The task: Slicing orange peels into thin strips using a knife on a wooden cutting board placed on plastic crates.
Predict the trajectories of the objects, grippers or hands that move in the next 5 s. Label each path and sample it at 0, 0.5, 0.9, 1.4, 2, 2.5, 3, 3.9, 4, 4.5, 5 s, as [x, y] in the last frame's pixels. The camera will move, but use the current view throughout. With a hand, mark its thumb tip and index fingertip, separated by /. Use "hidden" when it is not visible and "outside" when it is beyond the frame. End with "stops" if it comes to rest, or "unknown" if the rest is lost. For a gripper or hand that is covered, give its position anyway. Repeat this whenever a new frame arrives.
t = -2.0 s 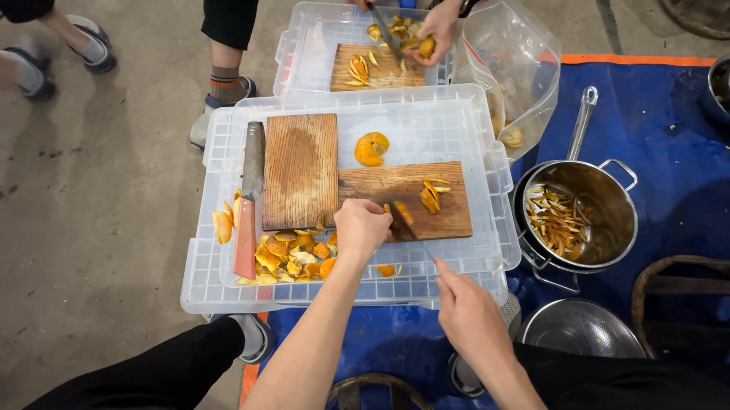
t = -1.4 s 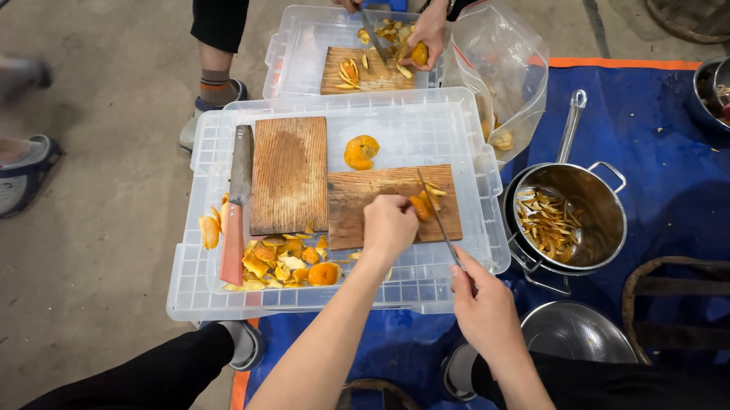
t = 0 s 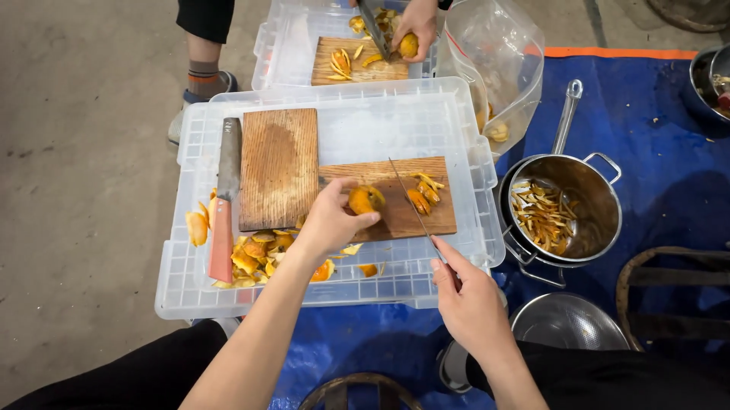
kitchen knife with reddish handle: [424, 225] [390, 246] [382, 248] [372, 241] [372, 240] [408, 256] [388, 254] [410, 248] [407, 248] [405, 249] [401, 247]
round orange peel: [365, 200] [359, 205] [361, 209] [360, 209] [355, 208] [357, 209] [351, 190] stops
small orange peel piece: hidden hidden hidden hidden hidden hidden [348, 229] [383, 210] stops
left hand: [372, 218]/[355, 184] [345, 214]/[341, 209] [345, 218]/[343, 226] [347, 217]/[344, 229] [344, 215]/[341, 226] [341, 223]/[341, 200] [353, 246]/[339, 219] [379, 211]/[376, 196] [375, 210]/[373, 198] [377, 211]/[371, 208] [378, 211]/[372, 211]
right hand: [437, 268]/[435, 244] [409, 286]/[405, 265] [403, 288]/[399, 268] [386, 278]/[384, 261] [394, 278]/[384, 278] [428, 298]/[420, 279] [408, 295]/[406, 279] [425, 291]/[421, 271] [423, 291]/[419, 270] [417, 295]/[417, 274] [413, 293]/[414, 272]

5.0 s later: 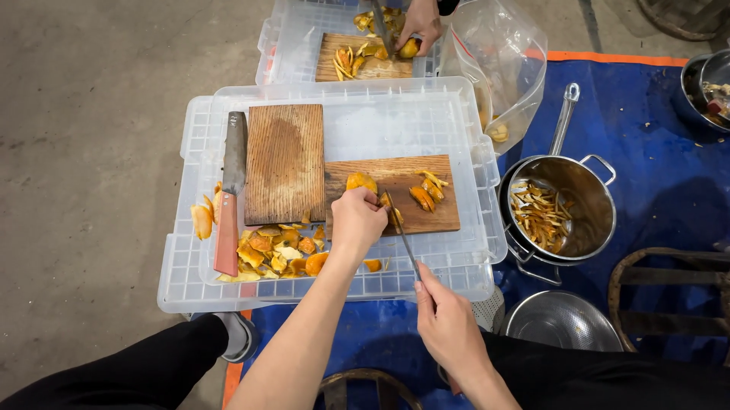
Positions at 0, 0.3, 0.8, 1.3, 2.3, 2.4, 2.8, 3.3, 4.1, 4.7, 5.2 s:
kitchen knife with reddish handle: [406, 244] [404, 241] [411, 239] [405, 240] [412, 237] [415, 236] [425, 213] [430, 224] [400, 248] stops
round orange peel: [360, 182] [360, 182] [360, 182] [360, 182] [360, 182] [360, 182] [360, 182] [367, 191] [375, 215] stops
left hand: [383, 209]/[376, 208] [380, 210]/[378, 209] [382, 212]/[379, 212] [380, 211]/[381, 214] [379, 212]/[379, 210] [380, 211]/[380, 211] [407, 214]/[414, 204] [356, 202]/[359, 178] [369, 210]/[362, 205] stops
right hand: [418, 290]/[418, 269] [416, 286]/[416, 263] [422, 276]/[416, 256] [416, 282]/[415, 263] [420, 277]/[417, 256] [424, 275]/[422, 256] [434, 264]/[437, 242] [437, 267]/[436, 240] [414, 287]/[413, 264] stops

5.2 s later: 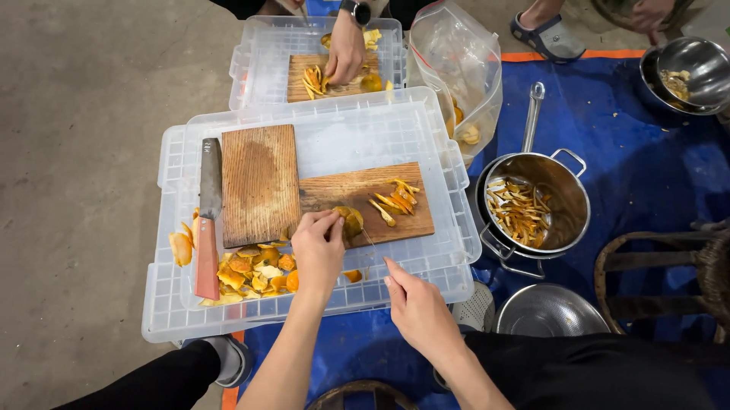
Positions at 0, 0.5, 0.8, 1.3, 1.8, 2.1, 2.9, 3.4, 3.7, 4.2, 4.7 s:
kitchen knife with reddish handle: [374, 246] [372, 246] [368, 241] [368, 245] [368, 240] [373, 238] [363, 244] stops
left hand: [340, 220]/[338, 213] [356, 250]/[341, 263] [344, 233]/[347, 220] [342, 234]/[347, 221] [345, 232]/[348, 227] [344, 231]/[346, 222] [336, 235]/[345, 225] [340, 235]/[345, 228] [342, 229]/[344, 225] [340, 236]/[346, 223] [338, 236]/[343, 228]

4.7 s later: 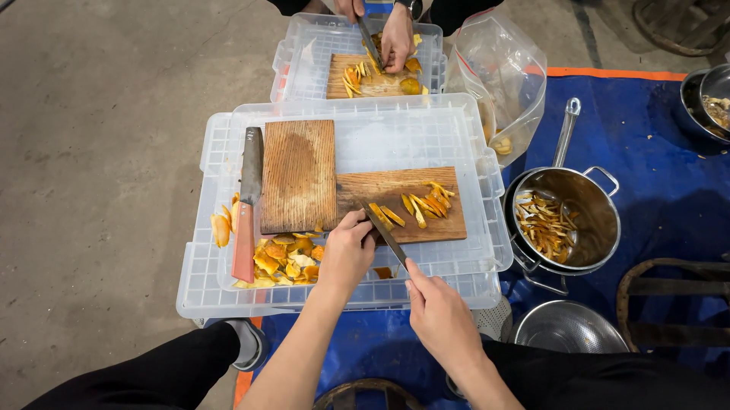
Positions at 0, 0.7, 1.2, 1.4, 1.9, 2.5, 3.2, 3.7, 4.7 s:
kitchen knife with reddish handle: [391, 241] [395, 235] [389, 241] [389, 243] [389, 242] [396, 243] [395, 248] [413, 243] [390, 247]
right hand: [410, 287]/[409, 265] [413, 274]/[409, 256] [410, 287]/[407, 265] [409, 287]/[406, 263] [410, 290]/[408, 267] [414, 281]/[410, 258] [412, 284]/[408, 266] [434, 283]/[426, 256] [408, 282]/[405, 262]

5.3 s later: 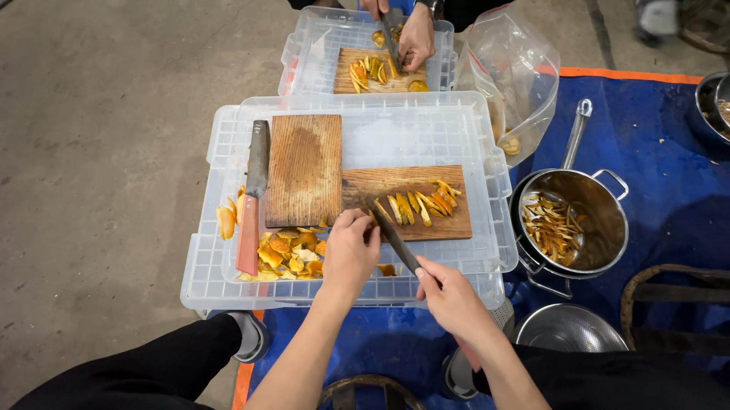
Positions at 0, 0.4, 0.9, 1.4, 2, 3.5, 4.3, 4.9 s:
kitchen knife with reddish handle: [398, 244] [403, 259] [487, 205] [459, 238] [530, 238] [531, 155] [686, 78] [697, 98]
bunch of thin orange peel strips: [424, 204] [424, 204] [431, 202] [445, 188] [536, 166] hidden hidden hidden
left hand: [374, 231]/[371, 224] [375, 245]/[368, 235] [428, 221]/[389, 194] [442, 183]/[426, 171] [533, 168]/[527, 160] [368, 289]/[370, 268] [451, 117]/[442, 119] [503, 72]/[493, 67]
right hand: [422, 276]/[410, 259] [439, 292]/[420, 279] [507, 239]/[501, 228] [476, 254]/[468, 244] [534, 258]/[527, 242] [534, 174]/[542, 138] [661, 131]/[690, 98] [671, 143]/[693, 114]

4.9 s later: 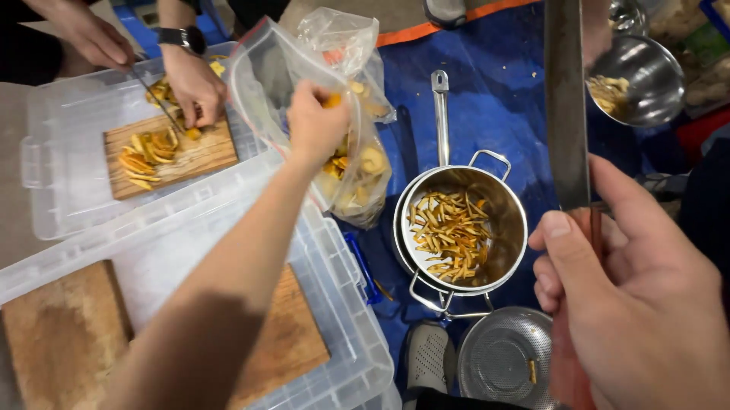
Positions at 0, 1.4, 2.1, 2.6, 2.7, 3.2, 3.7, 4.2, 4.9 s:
kitchen knife with reddish handle: [568, 142] [196, 408] outside outside outside [205, 409] [249, 383] outside outside
long orange peel: [332, 100] [185, 386] [188, 381] [189, 383] [189, 384] [190, 377] outside [200, 372] [198, 372]
left hand: [340, 105]/[325, 103] outside [173, 403]/outside [170, 409]/outside outside [176, 401]/outside outside/[184, 402] [185, 394]/[165, 397] [178, 398]/[165, 397]
right hand: [554, 231]/[571, 162] outside outside outside outside outside outside/[282, 407] outside outside

